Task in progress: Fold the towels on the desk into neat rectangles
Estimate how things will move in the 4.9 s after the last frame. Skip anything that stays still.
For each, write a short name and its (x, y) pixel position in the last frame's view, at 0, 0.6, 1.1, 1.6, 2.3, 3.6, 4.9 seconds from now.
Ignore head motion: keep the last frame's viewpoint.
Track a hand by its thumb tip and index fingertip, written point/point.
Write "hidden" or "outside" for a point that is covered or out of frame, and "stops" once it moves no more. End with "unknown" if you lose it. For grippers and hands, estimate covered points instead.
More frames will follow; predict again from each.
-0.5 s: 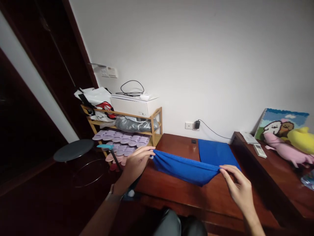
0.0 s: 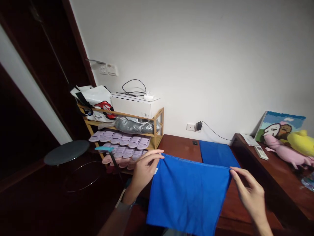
small square blue towel: (188, 195) (180, 182) (181, 179) (180, 179) (180, 181) stops
left hand: (158, 156)/(163, 158) (167, 155)/(171, 156) (180, 162)/(184, 159) (176, 163)/(178, 157) (172, 167)/(170, 161) (175, 164)/(174, 157) (170, 174)/(171, 167)
right hand: (230, 173)/(229, 170) (199, 158)/(197, 159) (187, 163)/(188, 158) (187, 163)/(189, 158) (186, 178)/(189, 171) (197, 169)/(200, 164) (197, 177)/(200, 171)

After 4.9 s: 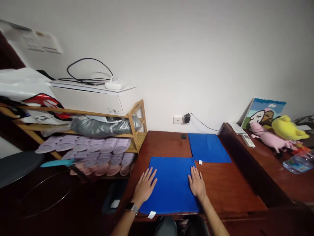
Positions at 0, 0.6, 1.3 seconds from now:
left hand: (157, 179)/(158, 169) (147, 195)/(148, 184) (142, 208)/(145, 211)
right hand: (188, 175)/(191, 168) (190, 190)/(192, 180) (203, 200)/(205, 206)

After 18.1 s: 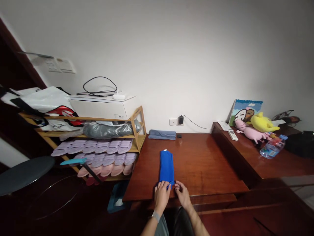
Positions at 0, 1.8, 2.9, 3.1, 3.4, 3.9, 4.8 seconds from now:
long rectangular blue towel: (167, 168) (176, 146) (177, 176) stops
left hand: (170, 184)/(171, 186) (108, 131)/(104, 134) (129, 194)/(127, 194) (130, 192)/(128, 192) (152, 170)/(153, 165) (154, 173)/(153, 165) (163, 163)/(164, 156)
right hand: (174, 186)/(174, 182) (237, 137)/(236, 133) (221, 187)/(221, 185) unknown

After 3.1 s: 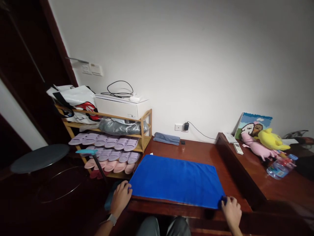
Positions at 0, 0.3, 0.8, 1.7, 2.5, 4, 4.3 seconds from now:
left hand: (131, 188)/(130, 188) (154, 171)/(155, 166) (155, 174)/(155, 166) (165, 166)/(166, 159) (155, 163)/(155, 157) (154, 160)/(152, 155) (159, 160)/(158, 154)

